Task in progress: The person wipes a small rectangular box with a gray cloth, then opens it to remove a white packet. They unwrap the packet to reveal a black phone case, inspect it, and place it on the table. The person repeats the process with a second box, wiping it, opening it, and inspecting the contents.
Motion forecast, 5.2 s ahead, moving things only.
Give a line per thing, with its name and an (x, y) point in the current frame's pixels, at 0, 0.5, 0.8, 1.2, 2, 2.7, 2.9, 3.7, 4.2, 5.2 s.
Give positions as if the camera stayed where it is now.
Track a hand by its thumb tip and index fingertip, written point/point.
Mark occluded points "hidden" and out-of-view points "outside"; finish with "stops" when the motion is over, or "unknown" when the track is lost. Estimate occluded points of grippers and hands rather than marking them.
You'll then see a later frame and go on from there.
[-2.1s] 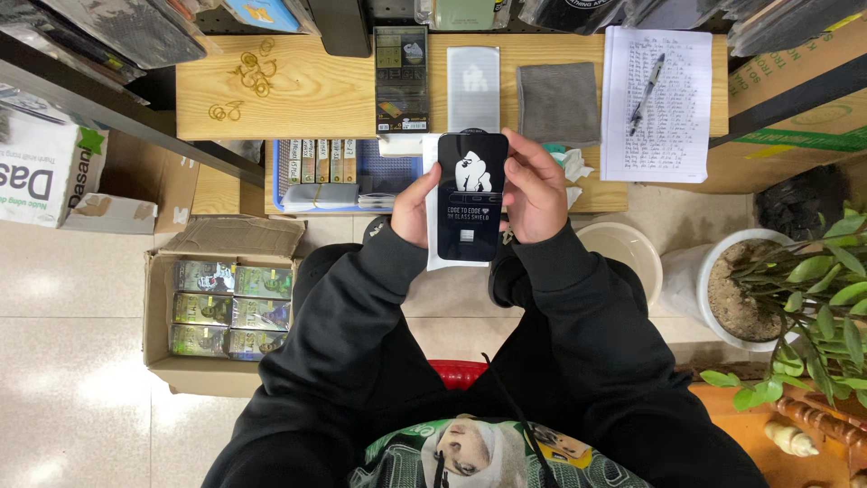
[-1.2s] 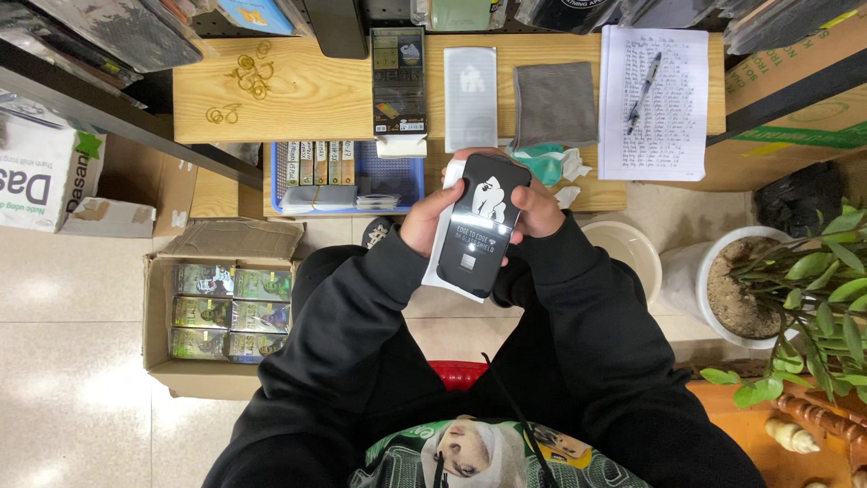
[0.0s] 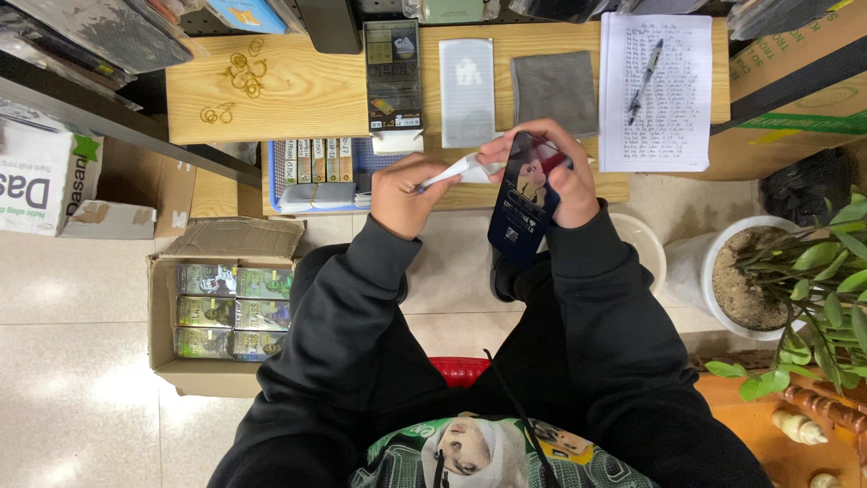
black screen protector with gorilla logo: (527, 198) (531, 190) (566, 173) (578, 164) (555, 166) (501, 161) (492, 164) hidden hidden hidden
white translucent sleeve: (461, 171) (468, 183) (461, 234) (473, 242) (476, 261) (481, 254) (480, 244) (453, 212) (439, 185) (402, 81)
left hand: (458, 180)/(458, 182) (457, 193)/(459, 184) (480, 208)/(489, 193) (491, 219)/(488, 224) (503, 228)/(463, 235) (495, 216)/(497, 203) (494, 209)/(489, 194) (464, 182)/(450, 158) (407, 138)/(403, 135) (400, 200)/(419, 221)
right hand: (562, 182)/(512, 142) (565, 160)/(520, 130) (619, 125)/(548, 112) (661, 112)/(569, 96) (633, 110)/(543, 89) (550, 125)/(493, 114) (530, 137)/(475, 129) (469, 190)/(464, 166) (438, 220)/(437, 210) (405, 118)/(428, 90)

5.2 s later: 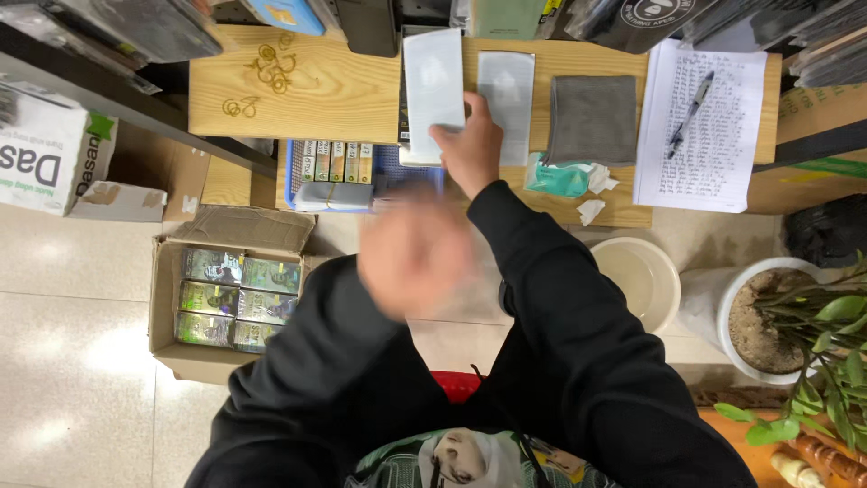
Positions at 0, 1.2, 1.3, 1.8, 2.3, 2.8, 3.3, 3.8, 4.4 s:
white translucent sleeve: (507, 103) (507, 103) (507, 103) (507, 103) (507, 103) (505, 110) (518, 110) (527, 111) (497, 150)
left hand: (429, 231)/(446, 252) (354, 26)/(346, 8) (352, 25)/(349, 19) (345, 24)/(340, 7) (364, 29)/(354, 15) (344, 11)/(343, 35) outside (332, 19)/(338, 11) outside
right hand: (435, 135)/(461, 106) (505, 146)/(507, 138) (504, 147)/(507, 139) (500, 154)/(501, 145) (497, 159)/(500, 150) (512, 148)/(533, 151) (519, 148)/(533, 160) (533, 151)/(541, 165) (511, 198)/(519, 208)

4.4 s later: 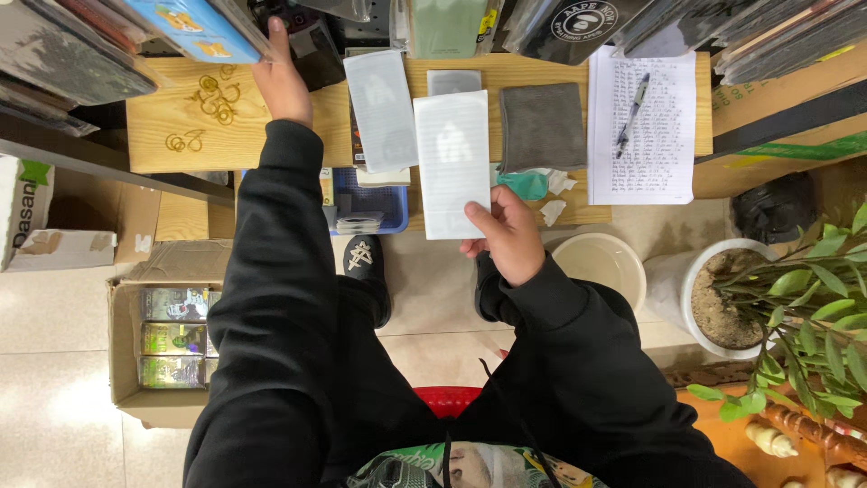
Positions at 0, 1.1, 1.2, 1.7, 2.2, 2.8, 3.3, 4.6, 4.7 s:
white translucent sleeve: (452, 164) (455, 161) (454, 161) (451, 157) (441, 161) (456, 152) (456, 153) (436, 190) (437, 193)
black smartphone: (306, 45) (307, 48) (305, 47) (305, 49) (305, 49) (310, 53) (306, 50) (288, 74) (288, 74)
left hand: (274, 15)/(268, 10) (301, 43)/(301, 46) (301, 39)/(296, 44) (308, 98)/(274, 78) (342, 121)/(371, 101) (326, 87)/(292, 75) (299, 59)/(300, 82) (388, 142)/(447, 121) (394, 140)/(461, 134)
right hand: (470, 210)/(479, 219) (471, 205)/(488, 219) (470, 205)/(483, 218) (467, 201)/(479, 211) (462, 211)/(469, 210) (476, 200)/(476, 200) (477, 201)/(480, 205) (448, 237)/(442, 250) (445, 242)/(440, 259)

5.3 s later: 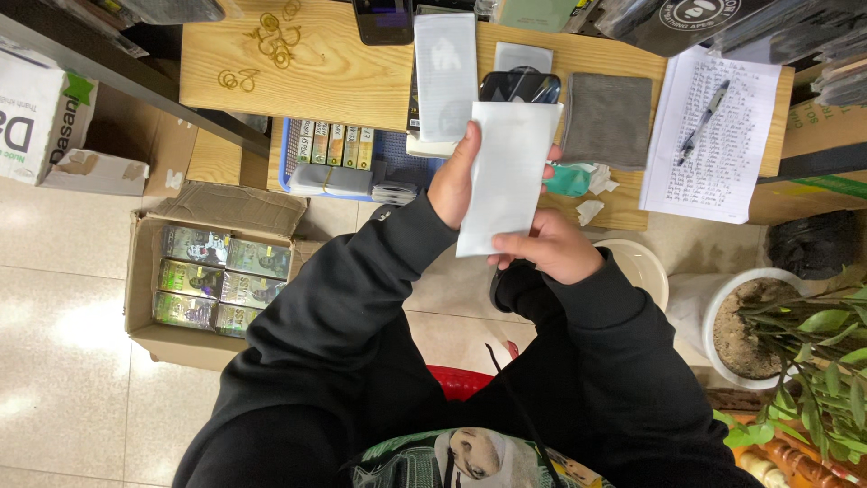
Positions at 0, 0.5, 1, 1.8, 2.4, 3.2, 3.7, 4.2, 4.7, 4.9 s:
white translucent sleeve: (507, 178) (509, 184) (533, 283) (535, 291) (537, 299) (515, 301) (493, 317) (481, 290) (470, 273) (447, 258)
black screen protector with gorilla logo: (520, 89) (520, 90) (571, 199) (590, 192) (631, 181) (576, 206) (524, 239) (512, 213) (487, 188) (468, 168)
left hand: (479, 121)/(547, 140) (467, 127)/(553, 153) (516, 218)/(593, 255) (545, 268)/(595, 266) (544, 256)/(597, 278) (520, 216)/(593, 245) (503, 187)/(572, 230) (488, 176)/(540, 189) (456, 138)/(516, 146) (430, 124)/(500, 133)
right hand: (498, 246)/(495, 244) (501, 248)/(495, 240) (635, 203)/(540, 154) (649, 164)/(569, 139) (733, 147)/(668, 101) (667, 149)/(596, 119) (608, 174)/(561, 133) (544, 199)/(545, 134) (492, 258)/(472, 192) (466, 298)/(436, 236)

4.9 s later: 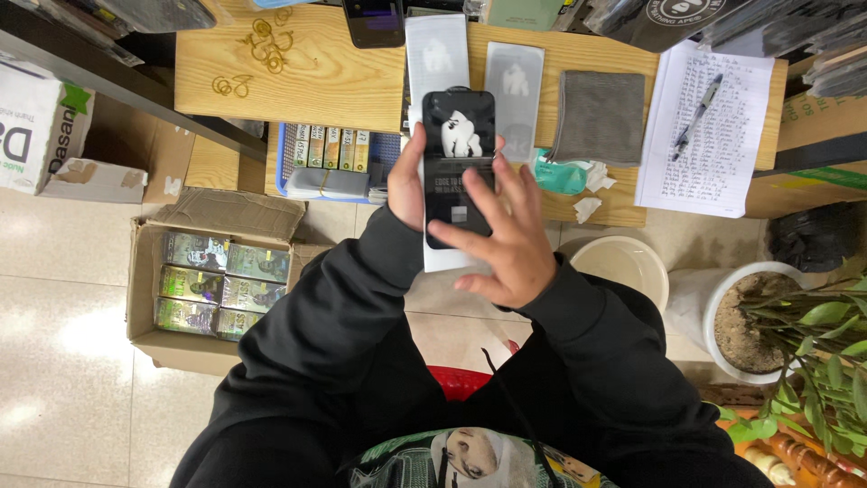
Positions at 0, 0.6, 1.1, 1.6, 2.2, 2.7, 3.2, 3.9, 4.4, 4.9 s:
white translucent sleeve: (440, 258) (439, 262) (460, 284) (457, 287) (456, 271) (462, 289) (472, 285) (478, 301) (478, 292) (507, 260)
black screen protector with gorilla logo: (459, 168) (465, 171) (496, 208) (504, 221) (478, 184) (505, 225) (506, 210) (513, 225) (520, 225) (562, 208)
left hand: (420, 124)/(491, 132) (429, 126)/(505, 147) (469, 150)/(521, 166) (499, 175)/(541, 199) (451, 135)/(508, 153) (508, 181)/(539, 211) (495, 163)/(539, 186) (500, 178)/(551, 202) (502, 178)/(505, 188) (398, 93)/(386, 69)
right hand: (460, 298)/(429, 236) (461, 307)/(432, 256) (500, 249)/(474, 200) (549, 212)/(550, 136) (469, 281)/(440, 226) (539, 224)/(521, 151) (561, 171)/(542, 149) (570, 174)/(536, 132) (579, 167)/(510, 145) (641, 151)/(574, 132)

